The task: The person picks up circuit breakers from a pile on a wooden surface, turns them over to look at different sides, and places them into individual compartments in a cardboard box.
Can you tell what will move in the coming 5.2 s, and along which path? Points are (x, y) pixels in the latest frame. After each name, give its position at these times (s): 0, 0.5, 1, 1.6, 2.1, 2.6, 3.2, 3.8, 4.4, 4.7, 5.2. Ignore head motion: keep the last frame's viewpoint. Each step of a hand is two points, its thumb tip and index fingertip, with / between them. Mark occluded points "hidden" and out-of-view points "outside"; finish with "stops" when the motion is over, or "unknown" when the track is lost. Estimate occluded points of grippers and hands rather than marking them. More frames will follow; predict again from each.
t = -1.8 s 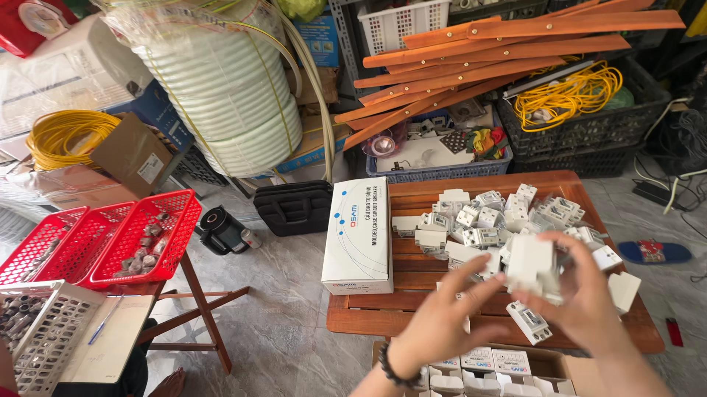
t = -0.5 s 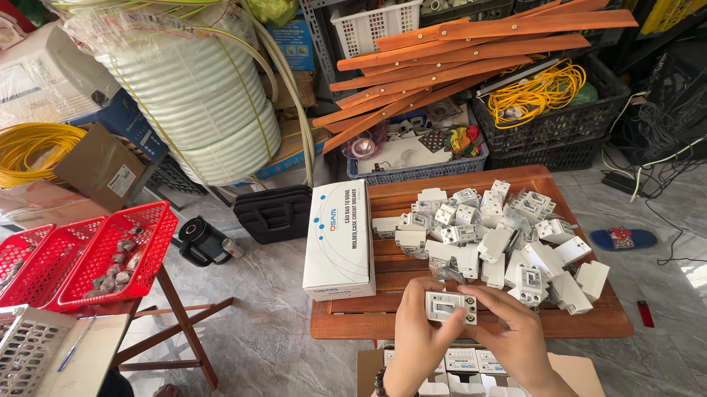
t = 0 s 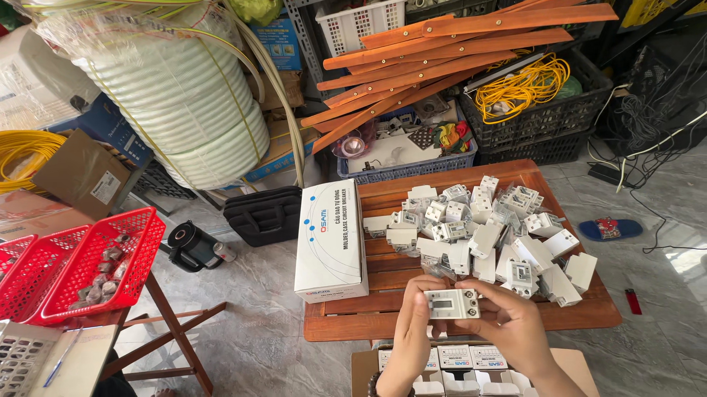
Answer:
white circuit breaker: (452, 304) (447, 307) (440, 312) (442, 309) (448, 310) (456, 308) (452, 309) (448, 310) (451, 315) (458, 309) (468, 311)
left hand: (417, 293)/(445, 295) (449, 313)/(437, 295) (416, 301)/(434, 299) (443, 306)/(426, 300) (435, 302)/(431, 297) (447, 327)/(425, 272) (450, 328)/(432, 291) (444, 327)/(433, 292) (442, 330)/(423, 307) (442, 325)/(442, 308) (461, 344)/(451, 298)
right hand: (460, 322)/(461, 283) (453, 324)/(459, 290) (449, 330)/(448, 291) (451, 326)/(453, 293) (459, 328)/(460, 293) (466, 327)/(469, 290) (464, 326)/(465, 281) (462, 326)/(468, 274) (459, 333)/(469, 295) (466, 337)/(482, 301) (486, 326)/(484, 288)

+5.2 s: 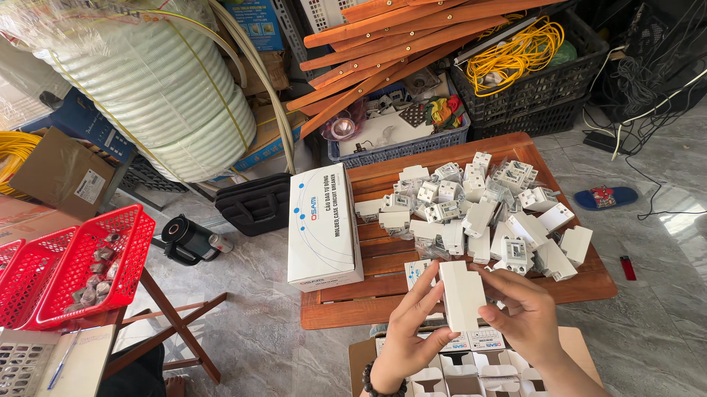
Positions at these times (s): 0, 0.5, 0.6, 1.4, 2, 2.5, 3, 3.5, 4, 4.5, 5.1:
white circuit breaker: (462, 294) (449, 298) (449, 299) (444, 282) (457, 279) (458, 287) (463, 278) (464, 278) (470, 277) stops
small clear bag of screws: (436, 253) (436, 253) (436, 253) (436, 253) (436, 253) (436, 253) (436, 253) (438, 250) (446, 257) (455, 256) (456, 258)
left hand: (455, 329)/(443, 283) (438, 341)/(431, 286) (434, 337)/(431, 284) (444, 304)/(429, 273) (461, 296)/(447, 286) (468, 310)/(452, 286) (472, 321)/(460, 289) (433, 257)/(432, 255) (436, 259)/(439, 258) (442, 268)/(445, 266) (440, 256)/(439, 253)
right hand: (481, 308)/(478, 268) (466, 328)/(468, 273) (463, 329)/(467, 275) (458, 297)/(463, 264) (447, 292)/(448, 290) (468, 299)/(457, 284) (469, 298)/(462, 297) (462, 291)/(462, 279) (459, 273)/(451, 251) (496, 245)/(465, 264) (466, 277)/(455, 271)

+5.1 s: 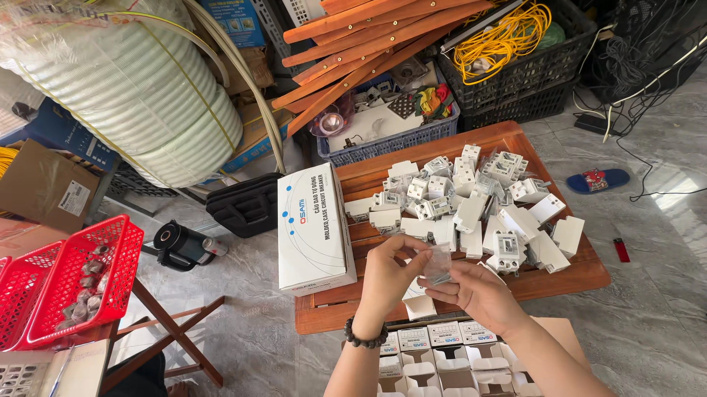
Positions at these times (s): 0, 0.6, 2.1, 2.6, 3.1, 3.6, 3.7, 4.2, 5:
small clear bag of screws: (436, 266) (452, 284) (442, 278) (422, 268) (397, 283) (422, 286) (421, 286) hidden hidden
small white OSAM box: (419, 300) (419, 300) (419, 300) (419, 300) (409, 288) (410, 292) (413, 291) (409, 282) (407, 282)
left hand: (428, 255)/(426, 252) (446, 293)/(451, 281) (432, 287)/(436, 274) (414, 273)/(414, 266) (399, 282)/(398, 279) (418, 289)/(422, 291) (408, 286)/(415, 285) (401, 297)/(403, 297) (403, 298)/(409, 291)
right hand: (456, 273)/(444, 268) (461, 275)/(442, 259) (457, 284)/(449, 257) (435, 275)/(425, 261) (425, 304)/(429, 288) (414, 291)/(417, 293) (415, 292)/(413, 290) (416, 295)/(426, 292) (415, 293)/(417, 292)

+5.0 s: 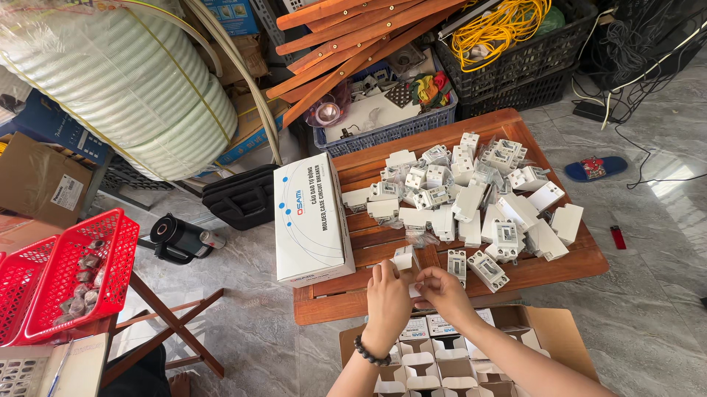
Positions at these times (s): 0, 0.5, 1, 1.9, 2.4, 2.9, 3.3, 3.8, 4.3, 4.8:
white circuit breaker: (456, 267) (456, 267) (458, 251) (467, 319) (446, 306) (440, 301) (435, 293) (433, 285) (439, 282) (433, 279)
small white OSAM box: (408, 275) (408, 270) (404, 270) (410, 282) (429, 287) (425, 289) (424, 285) stops
left hand: (403, 290)/(408, 283) (465, 276)/(463, 275) (460, 267)/(457, 273) (431, 271)/(423, 282) (414, 265)/(416, 260) (423, 286)/(411, 267) (413, 285)/(412, 250) (401, 275)/(408, 260) (397, 277)/(417, 267) (394, 275)/(412, 277)
right hand: (415, 284)/(417, 284) (421, 290)/(419, 284) (424, 292)/(421, 283) (426, 290)/(421, 287) (425, 284)/(424, 283) (428, 288)/(422, 274) (426, 285)/(422, 275) (425, 287)/(424, 273) (426, 286)/(420, 266) (434, 283)/(425, 264)

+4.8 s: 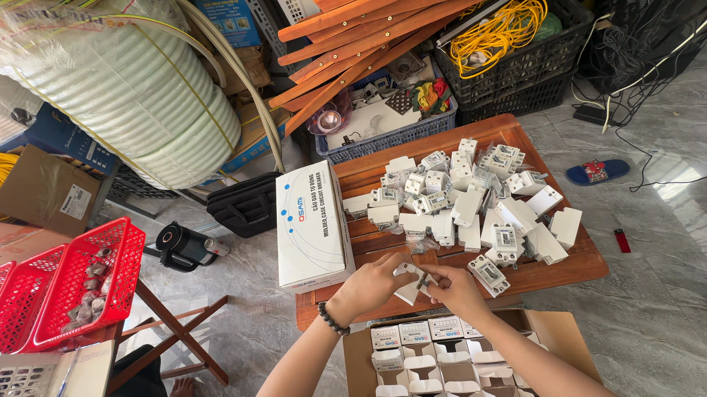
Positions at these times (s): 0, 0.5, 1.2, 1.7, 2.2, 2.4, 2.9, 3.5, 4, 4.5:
left hand: (391, 278)/(408, 280) (401, 276)/(407, 281) (411, 292)/(417, 273) (390, 279)/(410, 263) (407, 289)/(414, 275) (402, 289)/(406, 280) (401, 293)/(407, 285) (393, 301)/(408, 278) (408, 303)/(406, 285) (406, 288)/(403, 279)
right hand: (431, 286)/(422, 267) (428, 283)/(417, 265) (418, 289)/(419, 263) (420, 289)/(420, 265) (418, 291)/(416, 264) (420, 290)/(415, 265) (427, 282)/(417, 268) (430, 274)/(422, 257) (442, 275)/(430, 274) (441, 292)/(436, 294)

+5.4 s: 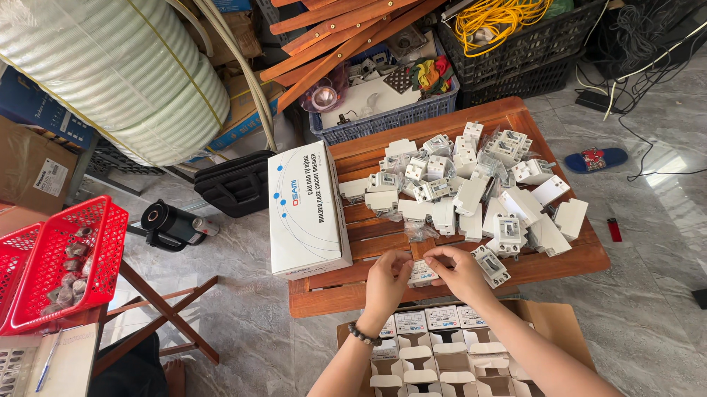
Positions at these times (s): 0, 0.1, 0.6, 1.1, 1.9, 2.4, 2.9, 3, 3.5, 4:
small white OSAM box: (421, 272) (421, 273) (428, 272) (500, 295) (518, 316) (510, 312) stops
small white OSAM box: hidden hidden hidden hidden hidden hidden (519, 333) (502, 324) (387, 265) (391, 275)
left hand: (411, 261)/(410, 259) (409, 262)/(410, 256) (426, 289)/(426, 259) (488, 310)/(478, 279) (504, 319)/(527, 303) (533, 374)/(521, 341) (513, 332)/(512, 316) (465, 300)/(472, 286) (393, 300)/(385, 298) (421, 223)/(414, 205)
right hand: (427, 258)/(425, 253) (427, 258)/(425, 253) (434, 272)/(431, 256) (508, 373)/(503, 338) (504, 379)/(502, 344) (549, 355)/(534, 325) (566, 360)/(550, 283) (563, 339)/(547, 279) (511, 343)/(506, 304) (520, 347)/(515, 310)

